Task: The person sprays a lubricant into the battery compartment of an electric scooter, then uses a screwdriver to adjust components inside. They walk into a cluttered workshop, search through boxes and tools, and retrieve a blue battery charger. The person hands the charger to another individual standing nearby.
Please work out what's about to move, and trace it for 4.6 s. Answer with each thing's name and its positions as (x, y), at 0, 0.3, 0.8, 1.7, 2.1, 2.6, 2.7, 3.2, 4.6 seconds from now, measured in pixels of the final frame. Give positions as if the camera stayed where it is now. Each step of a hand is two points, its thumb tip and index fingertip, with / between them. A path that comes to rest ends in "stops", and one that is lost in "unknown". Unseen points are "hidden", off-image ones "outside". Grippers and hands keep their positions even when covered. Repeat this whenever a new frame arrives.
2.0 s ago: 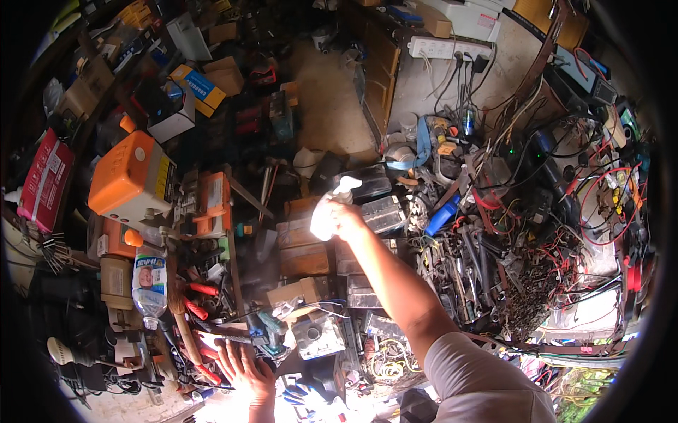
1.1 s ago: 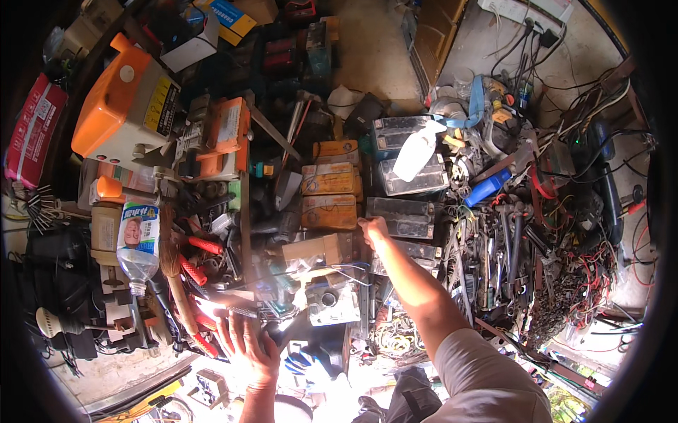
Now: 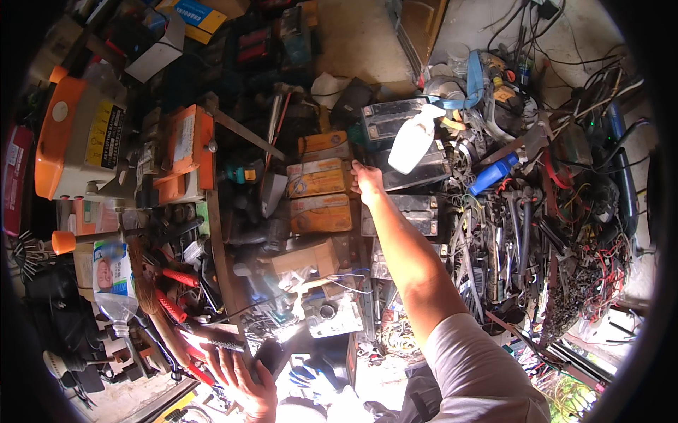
yellow and white rectangular tin: (317, 177) (317, 177) (318, 174) (316, 168) (311, 175) (330, 187) (351, 204) (384, 236) (384, 236)
right hand: (353, 159)/(351, 170) (340, 170)/(352, 173) (335, 168)/(340, 171) (329, 158)/(339, 154) (319, 164)/(326, 161) (341, 181)/(352, 179) (374, 201)/(378, 201) (381, 190)/(393, 192) (328, 167)/(341, 174)

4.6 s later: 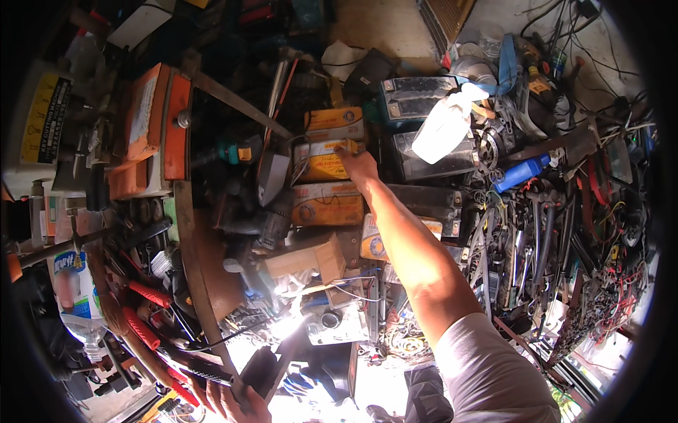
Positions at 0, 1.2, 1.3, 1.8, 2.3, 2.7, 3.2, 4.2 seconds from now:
yellow and white rectangular tin: (324, 161) (444, 325) (441, 334) (452, 313) (455, 319) (454, 326) (453, 325) (446, 311)
left hand: (246, 388)/(224, 381) (245, 384)/(218, 377) (276, 397)/(257, 398) (421, 318)/(433, 292) (423, 331)/(435, 290) (429, 332)/(432, 292) (427, 333)/(436, 290) (439, 322)/(444, 296)
right hand: (338, 149)/(351, 157) (469, 300)/(468, 297) (461, 312)/(461, 306) (464, 299)/(458, 306) (442, 323)/(446, 332) (467, 318)/(457, 306) (490, 317)/(464, 307) (458, 291)/(454, 286)

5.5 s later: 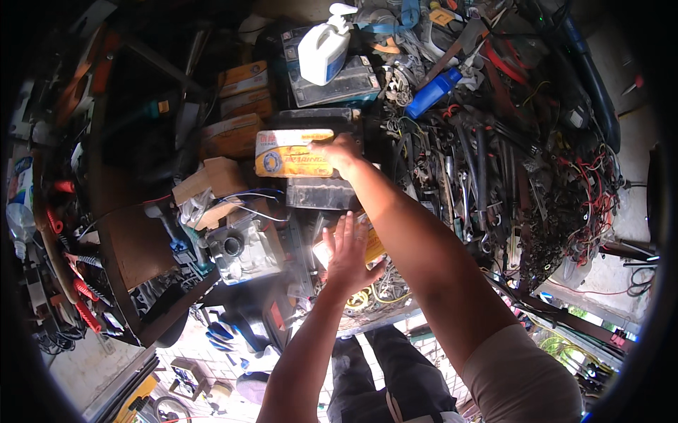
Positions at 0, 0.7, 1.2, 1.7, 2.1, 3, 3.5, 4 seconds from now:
yellow and white rectangular tin: (296, 152) (335, 147) (319, 155) (319, 155) (319, 155) (320, 157) (250, 91) (216, 98)
yellow and white rectangular tin: (350, 243) (363, 247) (346, 248) (242, 71) (205, 99) (192, 87) (192, 87) hidden
left hand: (383, 262)/(363, 221) (292, 316)/(268, 285) (127, 290)/(89, 254) (135, 297)/(99, 258) (139, 310)/(101, 273) (133, 300)/(97, 265) (134, 301)/(99, 265) (134, 306)/(100, 273)
right hand: (305, 147)/(319, 146) (359, 137)/(371, 137) (368, 236)/(368, 228) (265, 81)/(284, 87) (246, 108)/(260, 104) (340, 157)/(344, 155) (274, 89)/(286, 88) (245, 85)/(272, 82)

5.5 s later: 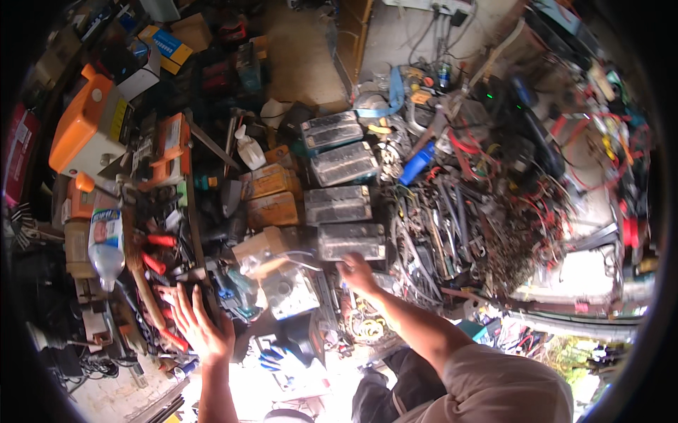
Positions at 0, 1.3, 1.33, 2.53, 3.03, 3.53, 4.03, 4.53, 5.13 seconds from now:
small jar with grey lid: hidden hidden hidden (375, 58) (379, 69) (337, 83) (326, 93) stops
small jar with dusty beige lid: hidden hidden hidden (364, 81) (364, 81) (364, 81) (364, 82) (352, 84) (330, 105)
left hand: (218, 316)/(192, 288) (235, 321)/(206, 298) (235, 323)/(208, 298) (179, 134)/(167, 130) (186, 86)/(175, 88) (196, 65)/(187, 70) (261, 53)/(255, 56) (263, 58)/(261, 58) (266, 60)/(265, 63)
right hand: (341, 265)/(345, 258) (438, 238)/(443, 232) (440, 230)/(446, 225) (371, 85)/(380, 85) (382, 85)/(391, 67) (340, 100)/(345, 83) (359, 94)/(370, 83) (351, 96)/(362, 85) (376, 93)/(377, 95)

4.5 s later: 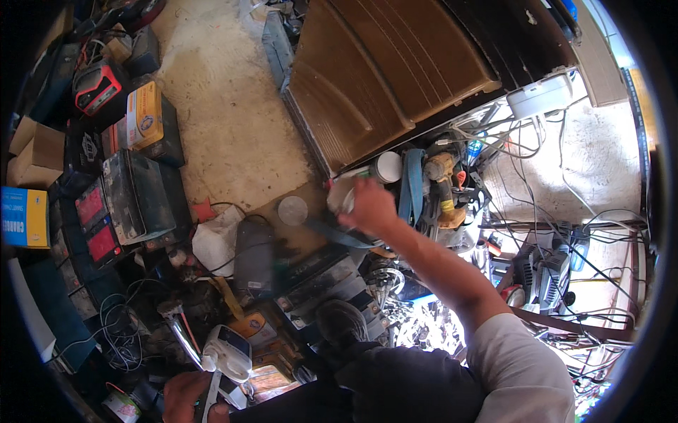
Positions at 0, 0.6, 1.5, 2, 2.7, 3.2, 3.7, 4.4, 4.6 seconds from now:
small jar with dusty beige lid: (344, 196) (308, 237) stops
small jar with white lid: (389, 167) (389, 167) (378, 180) (289, 248) stops
white cardboard screw box with green label: (358, 177) (358, 177) (358, 177) (358, 177) (350, 197) (274, 265) (288, 291) (290, 309) (274, 315)
left hand: (222, 404)/(206, 381) (222, 389)/(212, 367) (222, 389)/(206, 364) (226, 388)/(213, 364) (256, 378)/(242, 344) (240, 261)/(234, 247) (251, 300)/(246, 262) (283, 306)/(272, 288) (280, 304)/(266, 288)
right hand: (344, 218)/(359, 186) (375, 182)/(374, 181) (369, 200)/(383, 163) (334, 202)/(347, 197) (332, 228)/(336, 220) (290, 306)/(279, 269) (262, 290)/(262, 263) (285, 303)/(275, 275) (279, 304)/(272, 281)

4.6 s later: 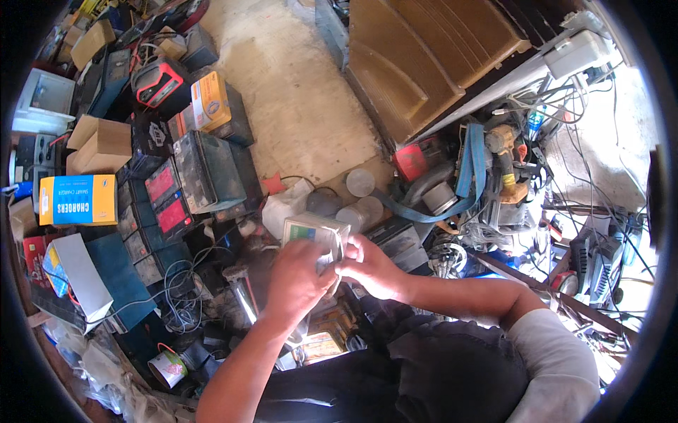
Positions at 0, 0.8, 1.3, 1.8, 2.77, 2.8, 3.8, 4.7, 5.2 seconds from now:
white cardboard screw box with green label: (316, 249) (318, 247) (318, 249) (317, 241) (411, 163) (410, 163) (412, 169) (424, 152) (424, 152)
left hand: (336, 268)/(324, 252) (243, 239)/(235, 228) (249, 242)/(241, 229) (327, 264)/(313, 217) (326, 262)/(307, 227) (326, 263)/(307, 227) (314, 268)/(296, 237) (314, 265)/(295, 235) (288, 276)/(270, 247)
right hand: (336, 268)/(331, 247) (348, 256)/(343, 237) (355, 262)/(343, 235) (337, 259)/(334, 236) (417, 168)/(409, 166) (419, 166)/(411, 164) (432, 166)/(417, 170) (389, 183)/(386, 166) (357, 199)/(362, 171)

